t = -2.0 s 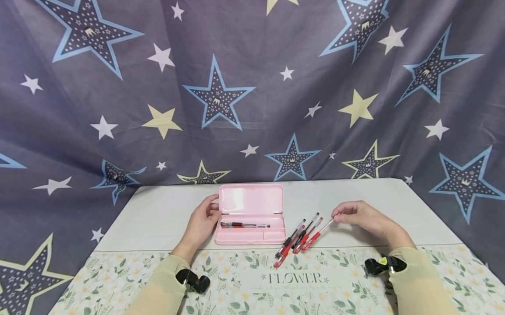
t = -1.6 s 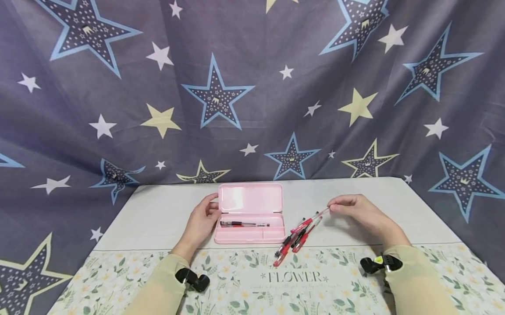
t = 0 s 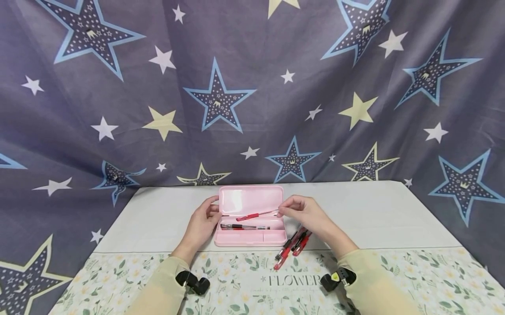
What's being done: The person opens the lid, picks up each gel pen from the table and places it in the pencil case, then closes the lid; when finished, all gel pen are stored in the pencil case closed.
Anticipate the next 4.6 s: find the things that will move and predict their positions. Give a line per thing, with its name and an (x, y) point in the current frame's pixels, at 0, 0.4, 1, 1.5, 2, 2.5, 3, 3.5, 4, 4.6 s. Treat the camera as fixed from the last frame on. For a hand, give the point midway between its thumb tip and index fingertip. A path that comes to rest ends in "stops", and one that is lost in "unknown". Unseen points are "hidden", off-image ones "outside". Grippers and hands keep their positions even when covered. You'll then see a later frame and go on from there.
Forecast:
red gel pen: (257, 214) (248, 213) (244, 217) (243, 219) stops
right hand: (274, 209) (265, 212) (258, 216) (256, 218) (254, 221) (256, 217) (264, 212) (280, 205) (292, 202) (305, 202)

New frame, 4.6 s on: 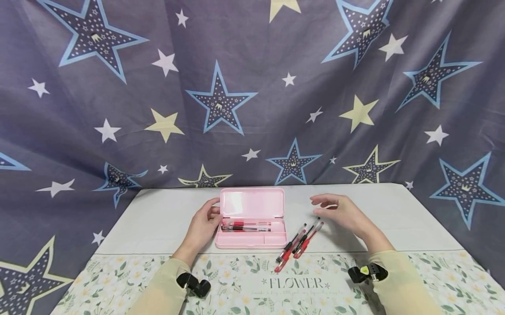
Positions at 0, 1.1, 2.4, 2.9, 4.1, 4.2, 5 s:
red gel pen: (309, 240) (309, 240) (310, 241) (311, 243) (301, 222) (299, 220) (273, 215)
right hand: (306, 204) (315, 220) (314, 228) (317, 228) (313, 208) (311, 206) (290, 206)

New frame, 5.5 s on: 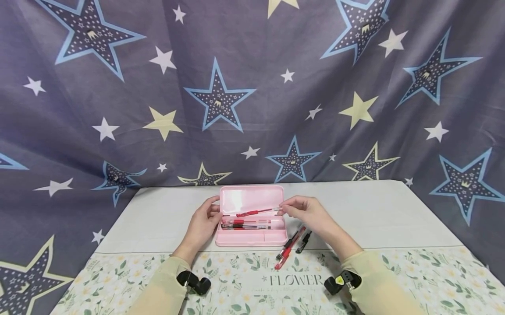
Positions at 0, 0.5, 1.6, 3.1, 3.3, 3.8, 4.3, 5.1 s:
red gel pen: (258, 212) (248, 216) (245, 219) stops
right hand: (276, 207) (265, 212) (261, 217) (291, 210) (297, 210) (306, 211) (309, 214) (311, 219)

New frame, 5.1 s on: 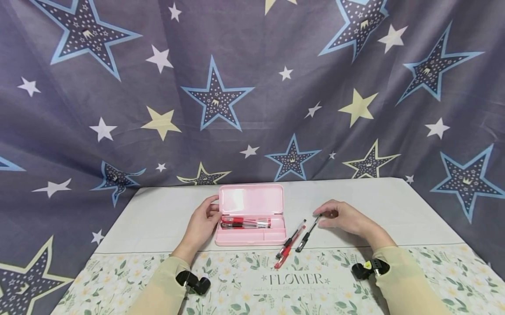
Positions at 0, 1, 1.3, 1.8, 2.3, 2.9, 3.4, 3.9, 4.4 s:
black gel pen: (309, 234) (309, 235) (310, 235) (311, 226) (306, 221) (294, 214) (280, 212) (262, 210) (248, 215)
right hand: (310, 218) (313, 224) (316, 222) (320, 212) (318, 208) (308, 201) (295, 200) (279, 203) (263, 210)

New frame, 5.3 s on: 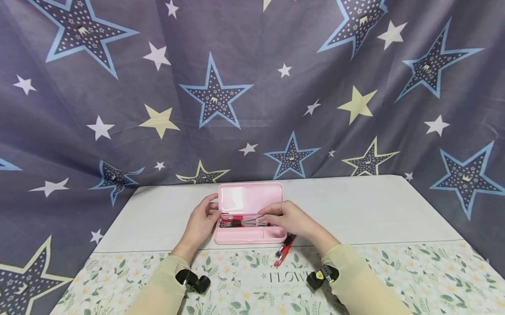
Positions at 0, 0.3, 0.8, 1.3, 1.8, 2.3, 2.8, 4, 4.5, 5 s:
right hand: (256, 216) (257, 218) (261, 216) (272, 212) (284, 210) (290, 213) (294, 217) (295, 223) (296, 225) (297, 227)

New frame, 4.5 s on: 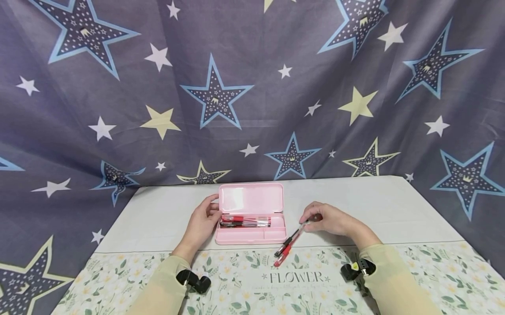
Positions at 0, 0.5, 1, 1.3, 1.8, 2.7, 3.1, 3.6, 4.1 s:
black gel pen: (290, 238) (290, 239) (290, 239) (290, 238) (285, 222) (260, 211) (250, 212) (244, 216) (243, 218)
right hand: (297, 225) (298, 228) (300, 226) (301, 223) (298, 210) (278, 205) (267, 208) (260, 213) (261, 217)

